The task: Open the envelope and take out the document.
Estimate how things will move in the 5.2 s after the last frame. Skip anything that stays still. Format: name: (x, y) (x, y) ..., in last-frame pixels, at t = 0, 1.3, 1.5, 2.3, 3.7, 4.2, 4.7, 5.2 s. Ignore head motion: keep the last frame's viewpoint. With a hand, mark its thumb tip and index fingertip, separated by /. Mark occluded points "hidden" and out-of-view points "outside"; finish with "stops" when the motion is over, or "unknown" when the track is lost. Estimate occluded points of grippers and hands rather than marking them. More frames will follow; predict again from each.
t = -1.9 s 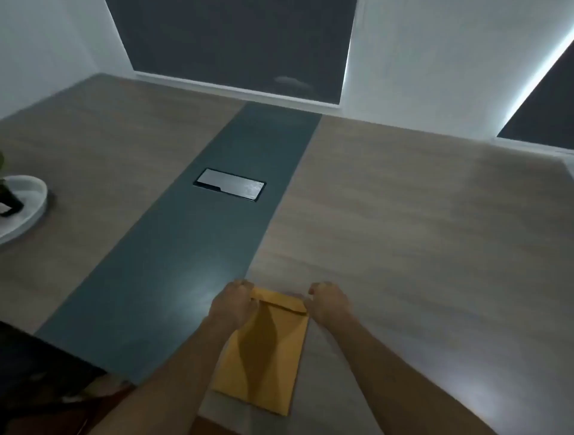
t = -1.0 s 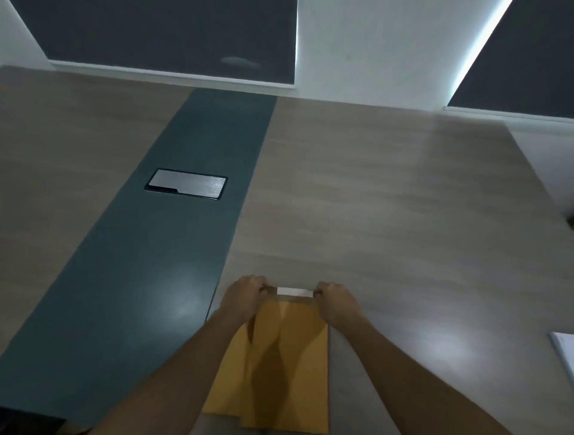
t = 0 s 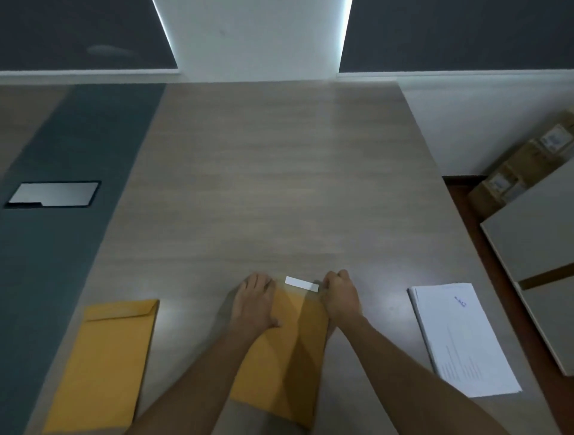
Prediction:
white document with sparse text: (464, 338) (461, 338) (459, 338) (457, 337) (462, 338) (407, 297) (322, 282) (296, 315)
left hand: (285, 320)/(272, 280) (452, 350)/(437, 345) (452, 347)/(438, 337) (449, 338)/(434, 325) (449, 319)/(445, 320) (388, 299)/(381, 293) (302, 296)/(298, 284) (259, 329)/(260, 318)
right hand: (329, 288)/(327, 286) (479, 344)/(503, 333) (477, 347)/(500, 334) (471, 345)/(496, 332) (475, 345)/(497, 333) (464, 310)/(481, 300) (352, 306)/(350, 294) (321, 323)/(323, 314)

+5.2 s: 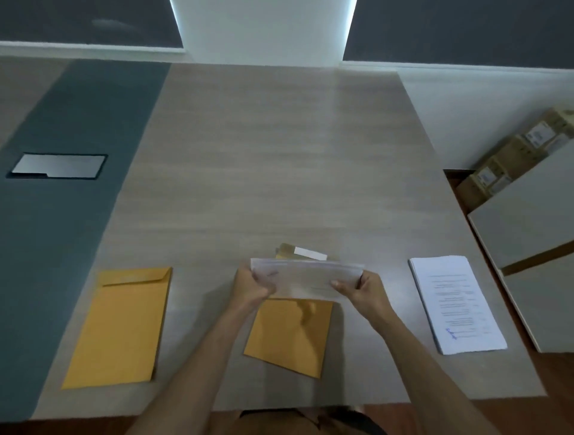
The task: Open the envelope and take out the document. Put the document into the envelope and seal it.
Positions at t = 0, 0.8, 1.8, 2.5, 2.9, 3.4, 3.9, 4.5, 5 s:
yellow envelope: (292, 316) (303, 319) (293, 317) (286, 312) (282, 304) (292, 297) (300, 294) (287, 301) (285, 301)
white document with sparse text: (307, 279) (348, 237) (350, 236) (344, 257) (338, 267) (342, 268) (345, 279) hidden hidden
white adhesive backing strip: (310, 254) (299, 253) (327, 269) hidden hidden hidden hidden (338, 274) (338, 275)
left hand: (273, 291)/(274, 280) (309, 297)/(290, 259) (302, 303)/(295, 261) (300, 302)/(306, 252) (328, 319)/(306, 249) (334, 315)/(319, 244) (340, 315)/(329, 242) (332, 300)/(318, 262) (331, 296)/(320, 253)
right hand: (332, 284)/(334, 276) (366, 241)/(374, 240) (366, 237)/(371, 234) (356, 258)/(349, 251) (350, 262)/(350, 257) (349, 257)/(349, 262) (341, 270)/(335, 270) (343, 272)/(339, 265) (338, 264)/(334, 258)

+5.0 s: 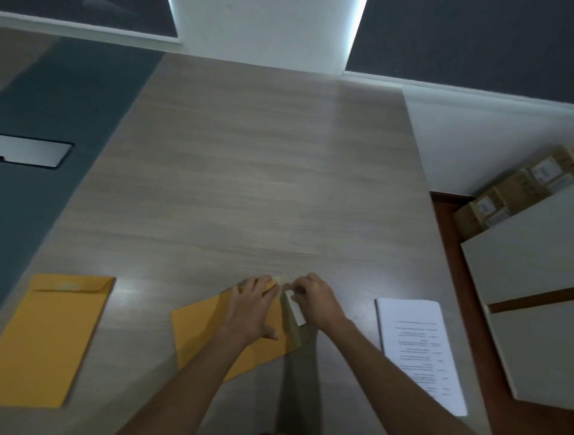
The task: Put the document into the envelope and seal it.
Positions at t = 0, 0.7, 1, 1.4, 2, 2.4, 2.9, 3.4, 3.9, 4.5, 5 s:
yellow envelope: (233, 329) (247, 330) (263, 321) (261, 321) (261, 322) (257, 320) (254, 324) (258, 323) (257, 322) (255, 323) (258, 308)
white adhesive backing strip: (295, 308) (310, 278) (319, 272) (333, 267) (341, 266) stops
left hand: (281, 331)/(278, 281) (287, 301)/(265, 264) (275, 289)/(253, 258) (277, 290)/(250, 259) (272, 289)/(251, 260) (259, 282)/(259, 244) (228, 299)/(244, 279) (235, 302)/(240, 279) (256, 297)/(257, 269) (258, 318)/(243, 266) (255, 323)/(240, 256)
right hand: (295, 296)/(293, 289) (326, 276)/(325, 273) (335, 277)/(335, 274) (351, 269)/(351, 266) (353, 263)/(357, 263) (285, 284)/(296, 252) (268, 300)/(271, 277) (292, 298)/(296, 288) (293, 297)/(297, 291) (268, 314)/(292, 279) (267, 314)/(290, 270)

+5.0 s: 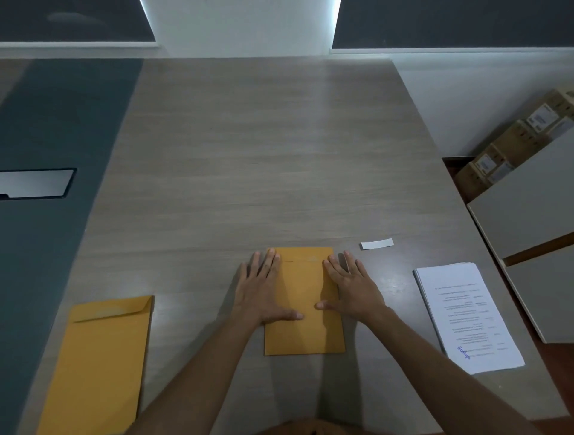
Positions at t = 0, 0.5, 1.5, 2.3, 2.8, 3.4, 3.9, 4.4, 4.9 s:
yellow envelope: (303, 299) (304, 257) (296, 224) stops
yellow envelope: (99, 364) (99, 364) (99, 364) (108, 359) (147, 357) (274, 355) (293, 356) (279, 355) (279, 355)
white adhesive backing strip: hidden hidden hidden hidden (144, 294) (289, 284) (305, 285) (299, 284) (299, 284)
left hand: (305, 314)/(275, 251) (296, 284)/(275, 223) (287, 247)/(269, 203) (125, 349)/(95, 339) (146, 354)/(130, 339) (287, 342)/(263, 291) (311, 343)/(282, 286) (363, 317)/(347, 295) (466, 324)/(448, 310)
right hand: (314, 303)/(326, 256) (314, 259)/(324, 219) (309, 225)/(313, 200) (165, 310)/(160, 290) (174, 292)/(174, 295) (316, 292)/(314, 290) (334, 292)/(335, 290) (386, 288)/(388, 282) (473, 313)/(503, 299)

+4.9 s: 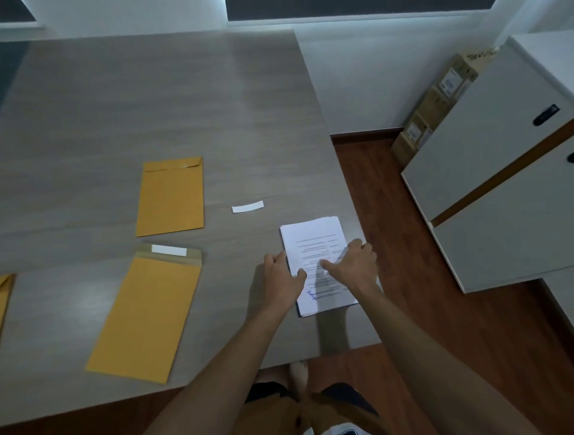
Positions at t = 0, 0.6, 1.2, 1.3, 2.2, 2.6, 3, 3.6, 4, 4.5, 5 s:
white printed document with blue signature: (318, 265) (317, 265) (316, 265) (317, 265) (320, 264) (320, 265) (295, 248) (198, 234) (176, 246) (189, 264) (209, 224)
left hand: (302, 267)/(292, 258) (302, 262)/(289, 255) (302, 262)/(292, 257) (302, 261)/(292, 258) (306, 258)/(294, 253) (306, 253)/(302, 246) (278, 242)/(275, 236) (166, 248)/(163, 236) (103, 274)/(95, 260) (123, 289)/(119, 270) (173, 301)/(149, 256)
right hand: (320, 259)/(352, 245) (321, 262)/(350, 246) (321, 263)/(350, 245) (321, 263)/(350, 245) (321, 261)/(350, 244) (321, 262)/(349, 246) (311, 244)/(337, 229) (206, 246)/(216, 238) (176, 250)/(180, 241) (183, 270)/(187, 264) (208, 219)/(216, 213)

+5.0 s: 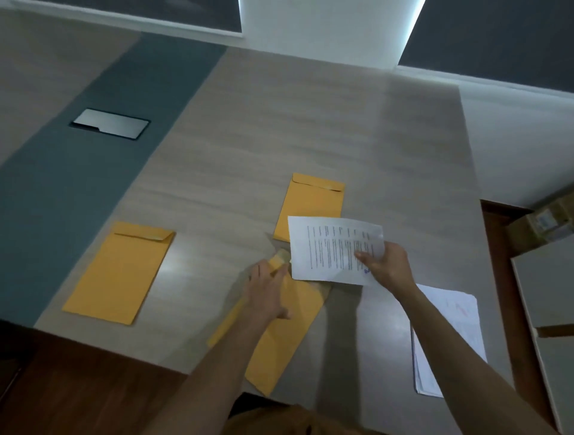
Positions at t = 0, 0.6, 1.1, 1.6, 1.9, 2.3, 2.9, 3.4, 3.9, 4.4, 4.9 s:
yellow envelope: (272, 325) (267, 317) (259, 309) (261, 303) (263, 304) (271, 302) (273, 302) (269, 306) (268, 307) (268, 306) (278, 312)
white printed document with blue signature: (336, 250) (344, 248) (335, 274) (328, 282) (324, 284) (324, 290) hidden hidden hidden hidden hidden
white adhesive backing strip: hidden (307, 274) hidden hidden hidden hidden (327, 272) (327, 288) (327, 289) (327, 280) (377, 230)
left hand: (295, 314)/(285, 262) (286, 314)/(288, 264) (280, 312)/(294, 261) (304, 328)/(300, 256) (307, 330)/(303, 255) (312, 330)/(311, 255) (314, 329)/(316, 255) (316, 311)/(309, 265) (316, 310)/(310, 263) (317, 310)/(310, 263) (323, 293)/(301, 252)
right hand: (357, 252)/(363, 248) (364, 248)/(370, 240) (347, 274)/(345, 266) (334, 277)/(335, 269) (329, 274)/(328, 275) (326, 283)/(324, 286) (323, 289)/(315, 288) (329, 283)/(322, 267) (324, 278)/(324, 271) (328, 265)/(329, 261) (392, 228)/(392, 226)

